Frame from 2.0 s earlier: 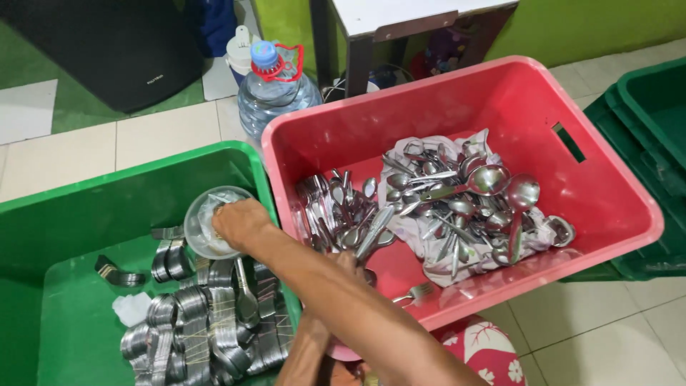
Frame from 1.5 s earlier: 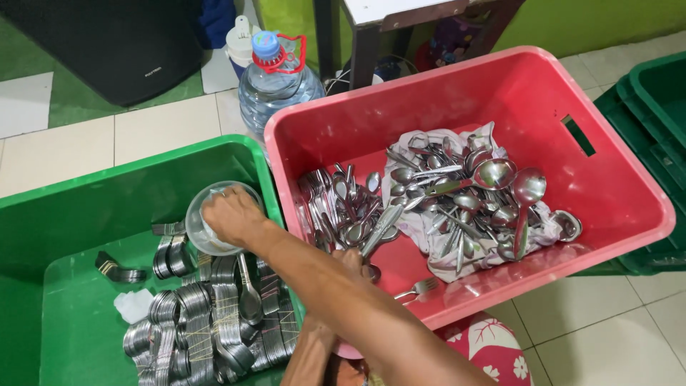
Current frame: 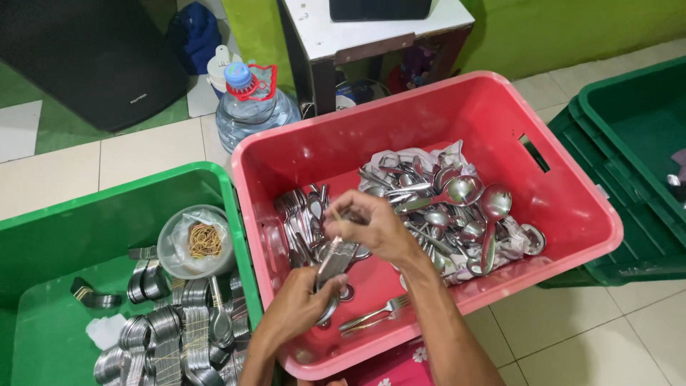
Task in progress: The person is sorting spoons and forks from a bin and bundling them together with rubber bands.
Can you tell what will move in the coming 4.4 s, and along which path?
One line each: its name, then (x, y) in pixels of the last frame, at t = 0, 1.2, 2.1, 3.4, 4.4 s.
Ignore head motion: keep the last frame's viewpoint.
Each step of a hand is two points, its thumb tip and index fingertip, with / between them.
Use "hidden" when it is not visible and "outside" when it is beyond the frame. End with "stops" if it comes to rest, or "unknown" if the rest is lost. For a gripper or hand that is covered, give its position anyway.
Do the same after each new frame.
thick stack of steel spoons: (332, 268) (271, 249) (332, 252) (256, 245) (261, 248)
tan rubber band: (336, 217) (309, 246) hidden (311, 238) (297, 230)
left hand: (343, 281)/(340, 299) (299, 258)/(311, 249) (324, 277)/(332, 270) (249, 236)/(289, 227) (262, 239)/(299, 220)
right hand: (329, 232)/(327, 218) (360, 230)/(376, 243) (348, 193)/(336, 199) (358, 216)/(369, 228) (351, 225)/(352, 239)

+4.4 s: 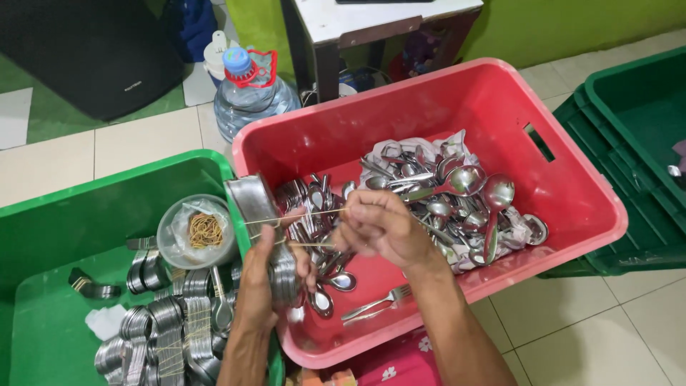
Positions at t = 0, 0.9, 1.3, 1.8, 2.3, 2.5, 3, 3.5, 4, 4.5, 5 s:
thick stack of steel spoons: (264, 236) (273, 236) (265, 238) (335, 246) (337, 258) (316, 252) (282, 241) (276, 238) (299, 235) (340, 256) (305, 242)
tan rubber band: (300, 218) (299, 231) (292, 221) hidden hidden hidden (292, 224) (302, 215) (318, 228) stops
left hand: (264, 227)/(301, 208) (273, 225)/(305, 228) (269, 225)/(296, 215) (341, 255)/(326, 258) (352, 260)/(325, 277) (324, 251)/(321, 275) (277, 228)/(309, 225) (264, 220)/(301, 218) (303, 238)/(325, 243) (345, 267)/(321, 279) (310, 232)/(323, 251)
right hand: (354, 213)/(356, 227) (326, 248)/(345, 253) (337, 218)/(331, 229) (359, 191)/(358, 200) (348, 219)/(357, 231) (328, 239)/(330, 245) (324, 239)/(326, 241) (339, 210)/(337, 219) (356, 201)/(346, 203) (354, 228)/(352, 234) (334, 248)/(339, 250)

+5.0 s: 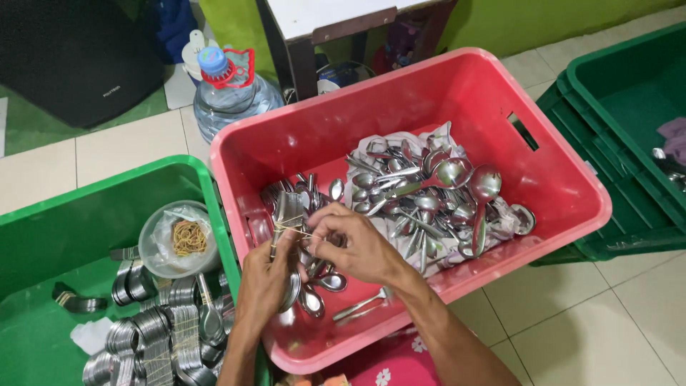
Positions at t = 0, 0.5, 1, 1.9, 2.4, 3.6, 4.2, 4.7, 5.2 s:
thick stack of steel spoons: (286, 244) (272, 248) (271, 249) (281, 251) (284, 252) (291, 261) (110, 349) (106, 356) (98, 369)
tan rubber band: (295, 229) (278, 229) (274, 226) (284, 228) (280, 230) hidden hidden hidden hidden
left hand: (290, 234)/(306, 252) (271, 233)/(297, 226) (258, 232)/(285, 245) (272, 237)/(303, 239) (279, 240)/(306, 243) (278, 282)/(281, 255) (130, 368)/(110, 379) (174, 291)/(153, 275) (299, 243)/(274, 207)
right hand: (314, 249)/(319, 250) (311, 243)/(314, 249) (322, 227)/(305, 238) (331, 217)/(325, 220) (322, 225)/(316, 228) (308, 233)/(303, 227) (298, 235)/(305, 238) (319, 265)/(321, 264) (315, 194)/(306, 193)

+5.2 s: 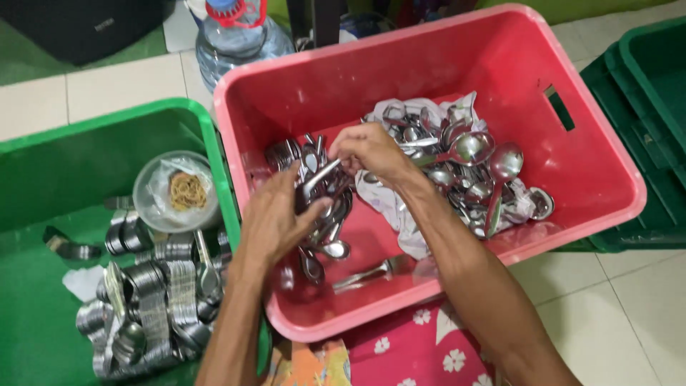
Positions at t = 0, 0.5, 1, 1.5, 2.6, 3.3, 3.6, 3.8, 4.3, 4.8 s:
small bunch of steel spoons: (319, 177) (276, 195) (270, 169) (252, 170) (305, 200) (275, 186) (259, 182) (262, 182) (261, 181) (253, 179)
left hand: (322, 204)/(296, 165) (277, 202)/(282, 195) (264, 190)/(270, 181) (269, 179)/(272, 187) (317, 207)/(325, 217) (284, 194)/(295, 195) (271, 190)/(285, 186) (272, 191)/(288, 185) (270, 190)/(287, 184) (263, 183)/(279, 177)
right hand: (341, 154)/(331, 152) (342, 198)/(342, 176) (344, 209)/(347, 205) (344, 231)/(348, 232) (311, 164)/(303, 172) (317, 245)/(324, 244) (327, 239)/(332, 242) (319, 237)/(326, 239) (319, 226)/(330, 230) (336, 167)/(328, 174)

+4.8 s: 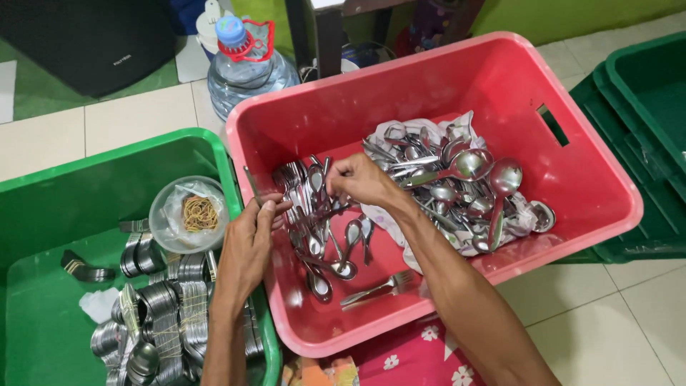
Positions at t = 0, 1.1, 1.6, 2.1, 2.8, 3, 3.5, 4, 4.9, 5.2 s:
small bunch of steel spoons: (258, 198) (277, 206) (286, 204) (299, 200) (289, 203) (283, 205) (291, 203) (302, 207) (285, 209) (279, 202)
left hand: (268, 203)/(283, 196) (288, 211)/(300, 203) (301, 216)/(300, 212) (305, 214)/(297, 211) (309, 203)/(305, 199) (298, 211)/(304, 196) (303, 213)/(294, 198) (314, 218)/(315, 220) (296, 217)/(304, 207) (293, 211)/(297, 197)
right hand: (338, 185)/(330, 191) (350, 252)/(348, 249) (320, 185)/(322, 192) (312, 183)/(320, 191) (310, 157)/(306, 180) (335, 240)/(336, 239) (316, 184)/(317, 189) (296, 183)/(306, 201) (335, 247)/(338, 241) (322, 198)/(326, 201)

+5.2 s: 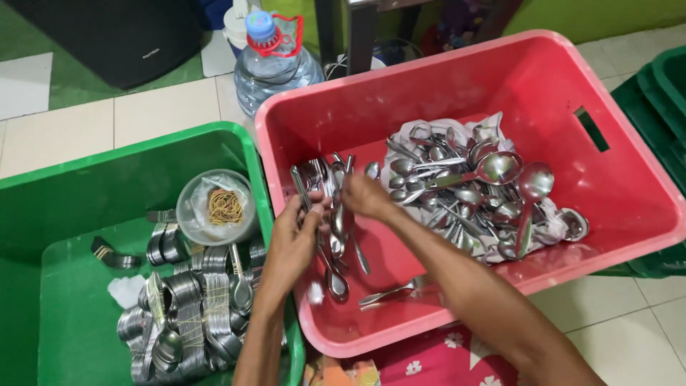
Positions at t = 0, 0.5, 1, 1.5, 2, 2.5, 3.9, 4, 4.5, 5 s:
small bunch of steel spoons: (304, 199) (309, 199) (302, 197) (304, 197) (323, 198) (302, 198) (295, 202) (299, 200) (288, 206) (274, 198)
left hand: (318, 209)/(322, 195) (318, 204)/(321, 183) (314, 204)/(316, 187) (316, 207)/(319, 189) (335, 212)/(340, 205) (316, 199)/(319, 187) (308, 202)/(306, 190) (312, 200)/(310, 188) (302, 204)/(299, 190) (282, 196)/(279, 183)
right hand: (344, 196)/(348, 199) (320, 196)/(319, 206) (329, 222)/(331, 224) (315, 209)/(310, 222) (332, 154)/(325, 172) (331, 263)/(323, 251) (328, 252)/(343, 257) (334, 255)/(341, 259) (329, 243)/(342, 250) (307, 211)/(315, 235)

